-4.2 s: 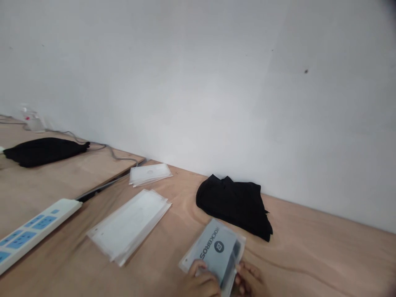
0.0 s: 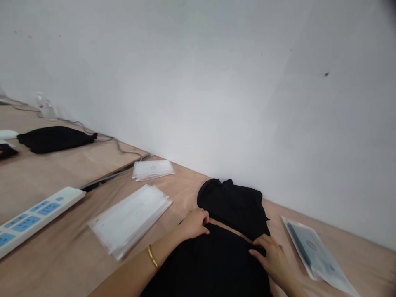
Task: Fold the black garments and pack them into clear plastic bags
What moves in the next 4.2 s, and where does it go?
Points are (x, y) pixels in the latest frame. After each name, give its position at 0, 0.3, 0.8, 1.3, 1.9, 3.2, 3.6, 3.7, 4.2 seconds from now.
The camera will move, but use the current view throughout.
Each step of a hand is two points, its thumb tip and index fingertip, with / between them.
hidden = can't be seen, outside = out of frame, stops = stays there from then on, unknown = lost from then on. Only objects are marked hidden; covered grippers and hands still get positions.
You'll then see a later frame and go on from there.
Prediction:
black garment: (213, 264) (215, 261) (214, 264) (213, 265) (210, 262) (223, 246) (227, 250) (230, 251) (238, 255)
left hand: (209, 235)/(208, 224) (204, 226)/(209, 227) (218, 271)/(221, 235) (213, 244)/(215, 233) (201, 237)/(201, 228) (186, 221)/(182, 209) (208, 225)/(201, 207) (214, 226)/(208, 208) (213, 280)/(223, 251)
right hand: (255, 250)/(251, 246) (261, 250)/(253, 243) (224, 270)/(228, 241) (243, 259)/(238, 246) (256, 246)/(253, 244) (224, 247)/(233, 225) (237, 249)/(240, 233) (247, 249)/(247, 234) (223, 254)/(230, 235)

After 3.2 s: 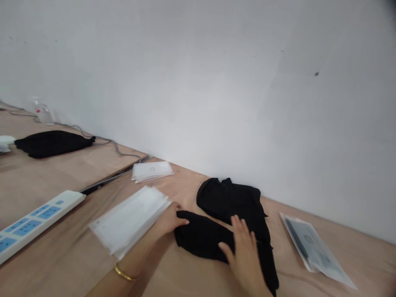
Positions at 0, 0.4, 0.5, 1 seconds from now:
black garment: (223, 243) (227, 248) (230, 248) (238, 252)
left hand: (186, 220)/(182, 209) (208, 223)/(201, 207) (214, 224)/(207, 207) (214, 277)/(223, 248)
right hand: (224, 245)/(232, 223) (237, 246)/(240, 231) (246, 245)/(247, 232) (223, 252)/(230, 233)

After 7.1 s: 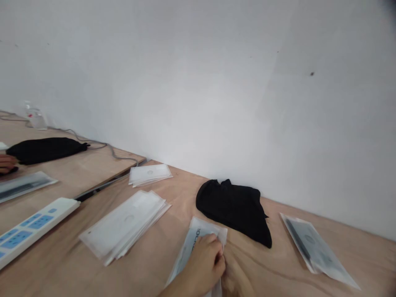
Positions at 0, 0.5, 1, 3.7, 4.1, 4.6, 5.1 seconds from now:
black garment: (207, 260) (212, 259) (215, 259) hidden hidden hidden hidden
clear plastic bag with logo: (199, 256) (207, 257) (214, 258) (324, 252) stops
black garment: (235, 209) (235, 209) (235, 209) (215, 261) (219, 257) stops

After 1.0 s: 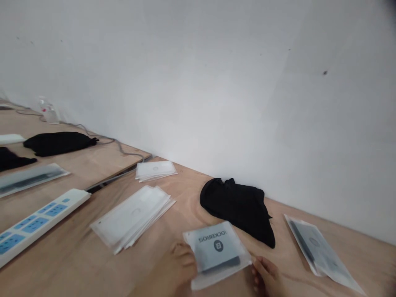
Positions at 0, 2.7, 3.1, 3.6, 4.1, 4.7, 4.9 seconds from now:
clear plastic bag with logo: (217, 252) (328, 254) stops
black garment: (238, 208) (217, 255) (222, 252) (220, 253) stops
left hand: (193, 274)/(194, 283) (192, 228)/(196, 230) (212, 247)/(216, 225) (219, 215)/(218, 212) (207, 217)/(213, 221) (223, 263)/(223, 231) (221, 265)/(222, 232)
right hand: (253, 256)/(255, 263) (253, 262)/(250, 262) (231, 260)/(232, 237) (258, 230)/(256, 230) (265, 242)/(257, 235) (235, 264)/(237, 236) (234, 268)/(238, 240)

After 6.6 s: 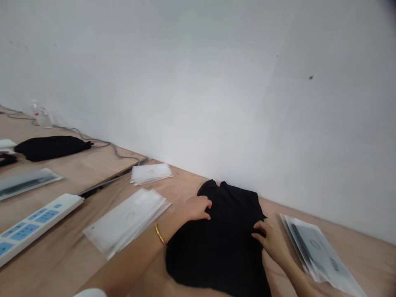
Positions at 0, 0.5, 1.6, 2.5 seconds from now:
black garment: (217, 252) (218, 260) (222, 247) (237, 255)
left hand: (210, 221)/(209, 213) (194, 272)/(194, 259) (190, 212)/(184, 214) (205, 261)/(211, 263)

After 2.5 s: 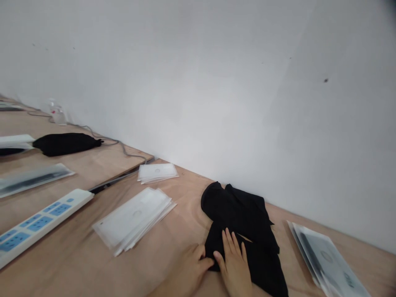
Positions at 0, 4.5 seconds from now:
clear plastic bag with logo: (132, 219) (203, 244)
left hand: (209, 264)/(215, 266) (217, 242)/(219, 245)
right hand: (213, 249)/(221, 231) (249, 243)/(247, 236)

